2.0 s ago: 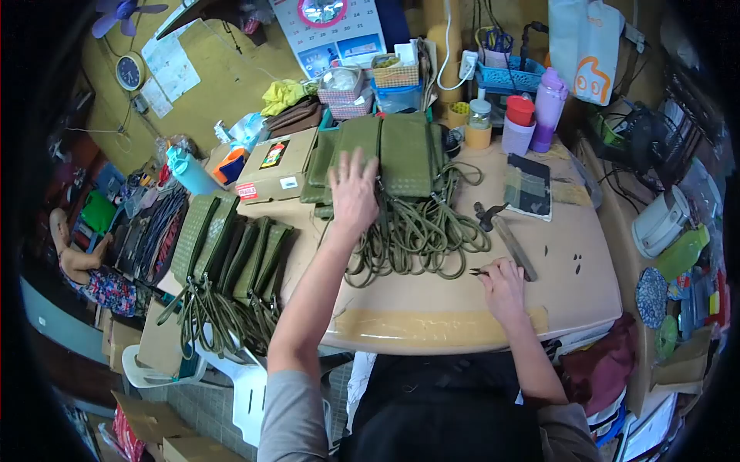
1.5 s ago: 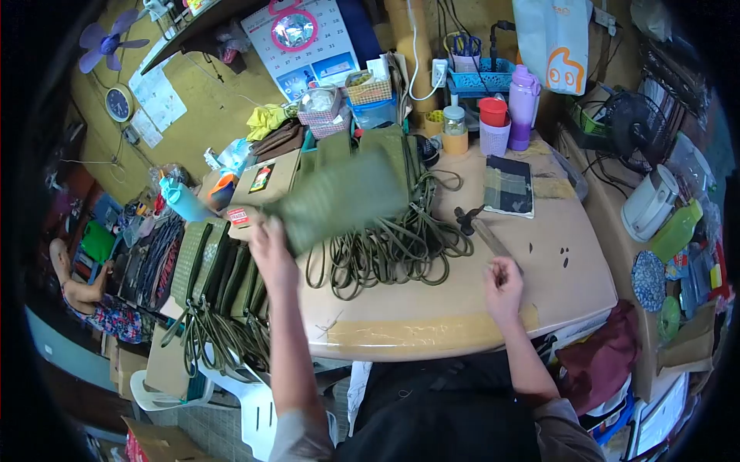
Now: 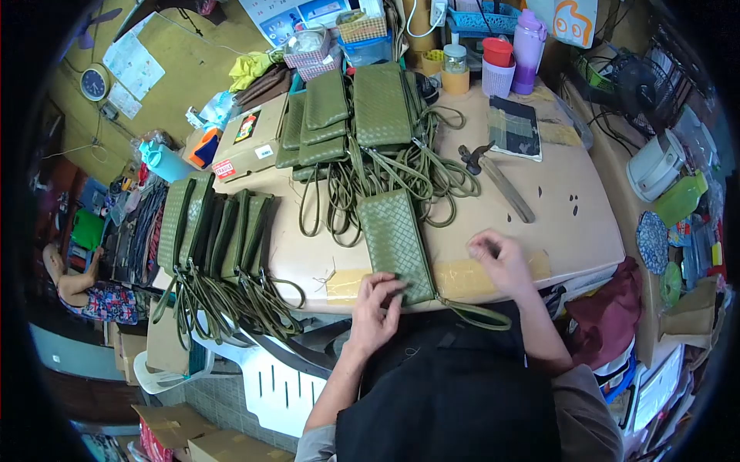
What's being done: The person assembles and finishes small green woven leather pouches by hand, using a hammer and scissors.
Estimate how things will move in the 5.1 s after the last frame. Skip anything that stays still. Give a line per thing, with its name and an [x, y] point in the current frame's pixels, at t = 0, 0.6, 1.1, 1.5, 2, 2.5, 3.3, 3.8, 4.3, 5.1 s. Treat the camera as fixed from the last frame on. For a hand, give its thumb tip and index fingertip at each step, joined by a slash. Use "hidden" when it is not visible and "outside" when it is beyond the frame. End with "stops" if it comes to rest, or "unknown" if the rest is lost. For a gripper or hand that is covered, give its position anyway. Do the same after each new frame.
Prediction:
green woven leather pouch with wrist strap: [395, 246] [396, 239] [395, 244] [395, 242] [395, 246] [385, 292] [409, 307] [410, 306] [416, 269] [394, 265]
small black thread snips: [490, 248] [454, 264] [450, 288] [446, 297] [455, 290] [464, 292] [453, 256] [440, 242] [492, 243] [436, 268]
left hand: [401, 300]/[405, 286] [428, 299]/[426, 284] [407, 291]/[406, 281] [427, 296]/[426, 286] [399, 307]/[381, 309] [361, 257]/[338, 235] [426, 274]/[413, 236] [432, 267]/[424, 244] [407, 265]/[401, 262] [414, 279]/[405, 279]
right hand: [472, 248]/[473, 248] [449, 273]/[454, 253] [439, 300]/[446, 276] [442, 304]/[439, 291] [437, 296]/[437, 285] [434, 300]/[440, 275] [447, 263]/[450, 250] [429, 250]/[435, 242] [449, 255]/[458, 238] [445, 278]/[444, 254]

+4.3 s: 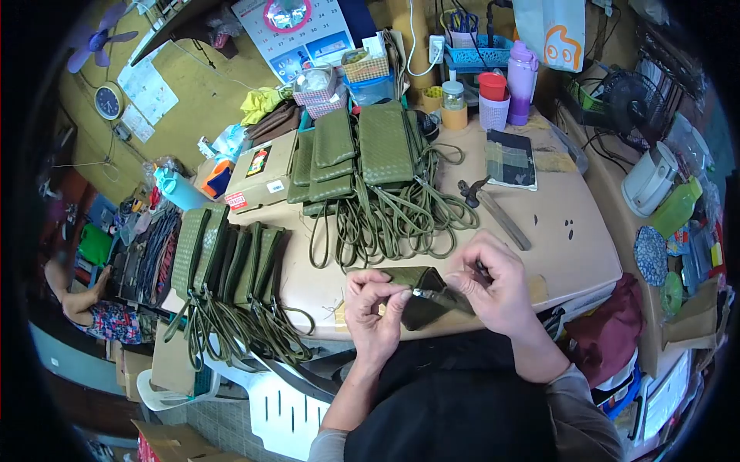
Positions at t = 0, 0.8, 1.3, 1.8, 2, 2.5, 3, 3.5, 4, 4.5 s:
green woven leather pouch with wrist strap: [416, 296] [397, 292] [400, 310] [421, 329] [419, 316] [407, 307] [410, 314] [407, 308] [409, 313] [410, 313]
small black thread snips: [482, 270] [434, 295] [466, 318] [460, 280] [464, 283] [473, 288] [453, 304] [458, 303] [459, 306] [459, 310]
left hand: [409, 293]/[403, 290] [415, 305]/[407, 305] [400, 312]/[395, 310] [421, 279]/[415, 276] [428, 311]/[417, 294] [443, 304]/[439, 298] [427, 302]/[426, 290] [438, 306]/[436, 303] [430, 301]/[428, 301] [436, 309]/[431, 306]
right hand: [444, 282]/[452, 267] [442, 303]/[440, 282] [433, 348]/[427, 316] [440, 294]/[433, 285] [481, 290]/[478, 273] [469, 297]/[471, 277] [452, 308]/[451, 299] [449, 307]/[450, 297] [456, 334]/[456, 315] [451, 311]/[459, 300]

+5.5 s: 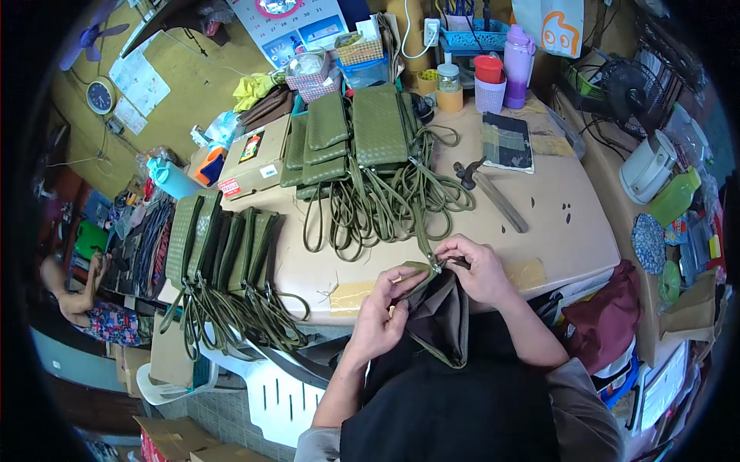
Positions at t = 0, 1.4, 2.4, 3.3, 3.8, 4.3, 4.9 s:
small black thread snips: [458, 262] [445, 263] [455, 269] [451, 257] [420, 309] [440, 292] [437, 303]
left hand: [402, 301]/[407, 268] [418, 274]/[418, 281] [402, 271]/[403, 271] [405, 295]/[402, 298] [410, 310]/[405, 292] [409, 299]/[405, 296] [399, 299]/[399, 302]
right hand: [448, 268]/[439, 253] [432, 274]/[434, 268] [438, 279]/[446, 266] [438, 266]/[442, 257] [426, 305]/[425, 297] [421, 303]/[423, 293] [423, 303]/[433, 295]

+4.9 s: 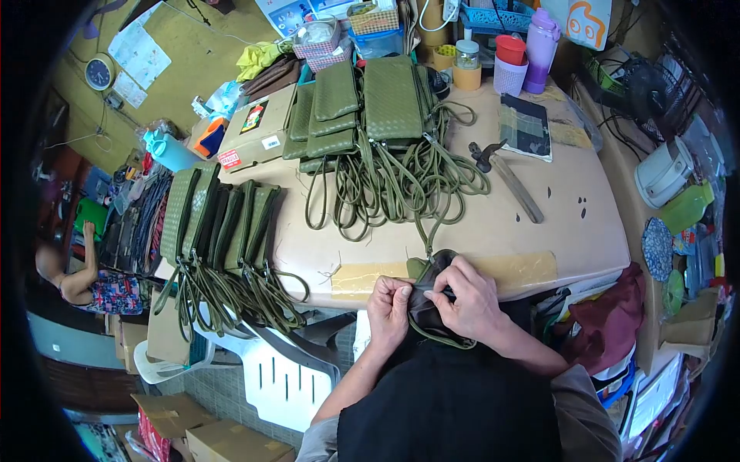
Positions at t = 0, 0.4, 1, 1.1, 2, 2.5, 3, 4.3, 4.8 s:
green woven leather pouch with wrist strap: [437, 303] [438, 306] [437, 313] [436, 313] [445, 310] [422, 265] [425, 257] [415, 254] [422, 238]
small black thread snips: [447, 293] [460, 256] [469, 256] [468, 258] [464, 273] [510, 259] [506, 256] hidden [489, 271]
left hand: [407, 286]/[405, 289] [392, 278]/[394, 281] [388, 263]/[399, 276] [391, 265]/[400, 271] [420, 279]/[416, 264] [355, 280]/[348, 265] [373, 280]/[372, 258] [343, 275]/[342, 267] [373, 284]/[369, 280]
right hand: [433, 293]/[444, 285] [441, 277]/[441, 263] [445, 273]/[444, 269] [446, 281]/[446, 270] [442, 279]/[444, 272] [476, 271]/[484, 257] [486, 255]/[485, 230] [460, 241]/[467, 212] [457, 265]/[469, 253]

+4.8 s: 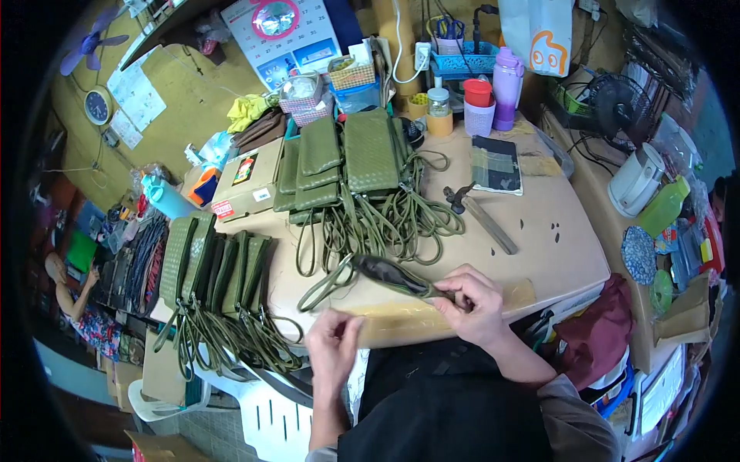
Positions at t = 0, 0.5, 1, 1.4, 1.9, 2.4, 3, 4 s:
green woven leather pouch with wrist strap: [399, 278] [382, 295] [383, 295] [382, 295] [386, 316] [393, 324] [383, 322] [414, 329]
small black thread snips: [461, 301] [417, 343] [417, 331] [421, 330] [418, 324] [435, 281] [426, 297] [459, 294]
left hand: [360, 322]/[356, 319] [388, 325]/[384, 321] [378, 311]/[382, 314] [382, 322]/[380, 317] [374, 311]/[378, 317] [380, 311]/[394, 312] [391, 291]/[389, 298] [428, 298]/[431, 305]
right hand: [432, 299]/[441, 287] [406, 325]/[404, 316] [411, 322]/[403, 307] [410, 321]/[404, 307] [407, 313]/[394, 303] [407, 304]/[403, 291] [405, 304]/[411, 299] [456, 303]/[456, 284]

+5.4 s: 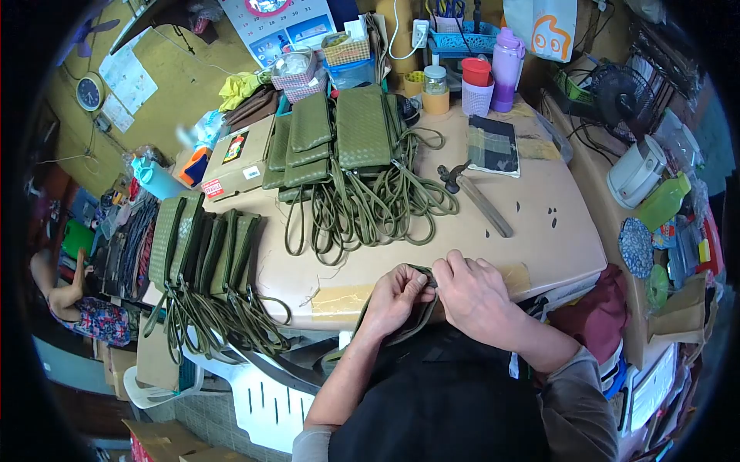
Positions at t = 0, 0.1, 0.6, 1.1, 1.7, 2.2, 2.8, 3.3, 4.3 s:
green woven leather pouch with wrist strap: [402, 310] [402, 309] [390, 303] [394, 286] [389, 292] [387, 290] [387, 271] [398, 273] [393, 286]
small black thread snips: hidden hidden hidden hidden hidden hidden [349, 299] [398, 284] [423, 281]
left hand: [423, 275]/[423, 282] [422, 275]/[422, 283] [309, 295]/[316, 309] [356, 320]/[355, 310] [348, 316]/[341, 301] [367, 350]/[361, 336] [369, 316]/[349, 314] [385, 301]/[370, 294] [356, 297]/[352, 295]
right hand: [450, 289]/[447, 278] [447, 291]/[446, 278] [431, 278]/[432, 271] [448, 268]/[451, 259] [377, 306]/[392, 305] [376, 308]/[388, 298] [344, 301]/[353, 289] [369, 288]/[378, 283] [389, 295]/[395, 270]

